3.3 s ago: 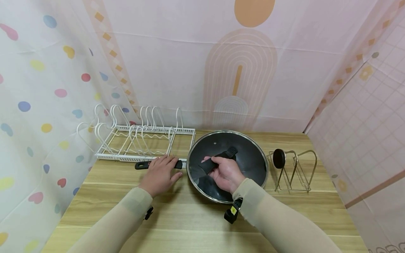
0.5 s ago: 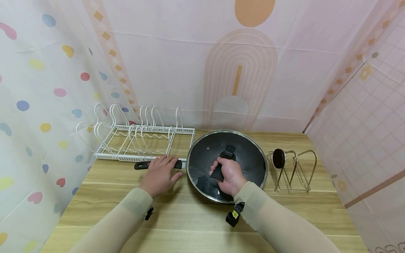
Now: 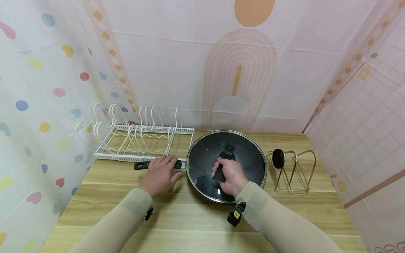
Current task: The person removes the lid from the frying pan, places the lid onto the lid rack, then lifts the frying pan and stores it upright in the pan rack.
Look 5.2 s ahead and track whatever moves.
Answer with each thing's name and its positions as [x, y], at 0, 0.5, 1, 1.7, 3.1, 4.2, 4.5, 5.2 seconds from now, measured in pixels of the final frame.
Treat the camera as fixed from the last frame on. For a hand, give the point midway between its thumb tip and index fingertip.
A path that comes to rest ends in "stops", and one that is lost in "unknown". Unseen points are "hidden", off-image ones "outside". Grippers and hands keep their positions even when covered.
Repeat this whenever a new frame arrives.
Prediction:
glass lid with black handle: [227, 166] [227, 165] [227, 164] [228, 164] [229, 160] [232, 157] [234, 155] [238, 153]
right hand: [208, 158] [208, 158] [209, 157] [208, 158] [209, 155] [213, 152] [214, 152] [218, 151]

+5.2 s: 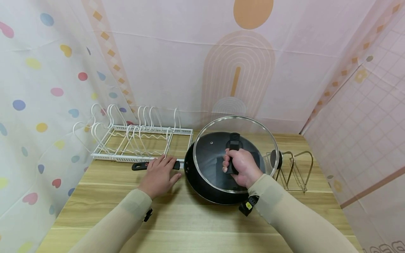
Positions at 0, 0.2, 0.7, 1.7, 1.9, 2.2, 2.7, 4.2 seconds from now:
glass lid with black handle: [236, 154] [237, 153] [239, 153] [246, 150] [248, 151] [250, 150] [256, 149] [268, 147]
right hand: [216, 151] [217, 151] [219, 152] [226, 150] [227, 150] [229, 150] [235, 148] [246, 147]

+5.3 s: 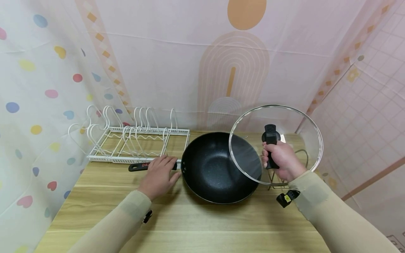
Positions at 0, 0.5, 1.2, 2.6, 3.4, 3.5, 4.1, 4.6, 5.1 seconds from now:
glass lid with black handle: [276, 145] [280, 144] [286, 143] [306, 138] [324, 136] [326, 135] [335, 135] [338, 132] [339, 134]
left hand: [170, 164] [174, 164] [188, 165] [220, 167] [242, 167] [245, 167] [262, 167] [273, 167] [271, 166]
right hand: [252, 146] [256, 146] [262, 144] [277, 141] [290, 140] [292, 141] [297, 140] stops

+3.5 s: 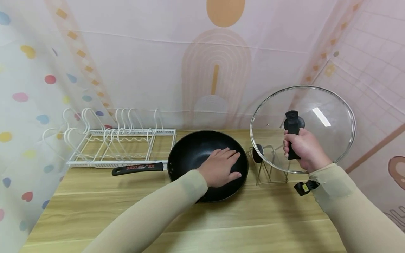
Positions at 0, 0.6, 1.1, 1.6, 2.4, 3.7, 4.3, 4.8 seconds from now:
glass lid with black handle: [302, 129] [310, 128] [312, 126] [313, 127] [310, 130] [302, 137] [299, 138] [298, 139]
left hand: [231, 163] [247, 162] [256, 162] stops
right hand: [273, 135] [277, 135] [279, 135] [279, 136] [276, 140] [271, 146] [269, 147] [268, 148]

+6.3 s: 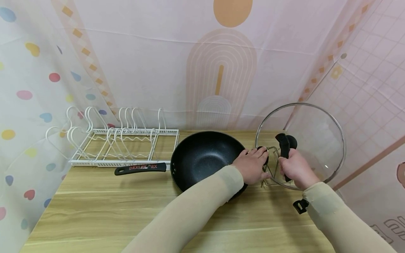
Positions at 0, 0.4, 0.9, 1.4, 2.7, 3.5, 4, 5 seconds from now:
glass lid with black handle: [300, 146] [299, 147] [297, 150] [293, 148] stops
right hand: [270, 160] [269, 160] [266, 161] [262, 163] [260, 160] stops

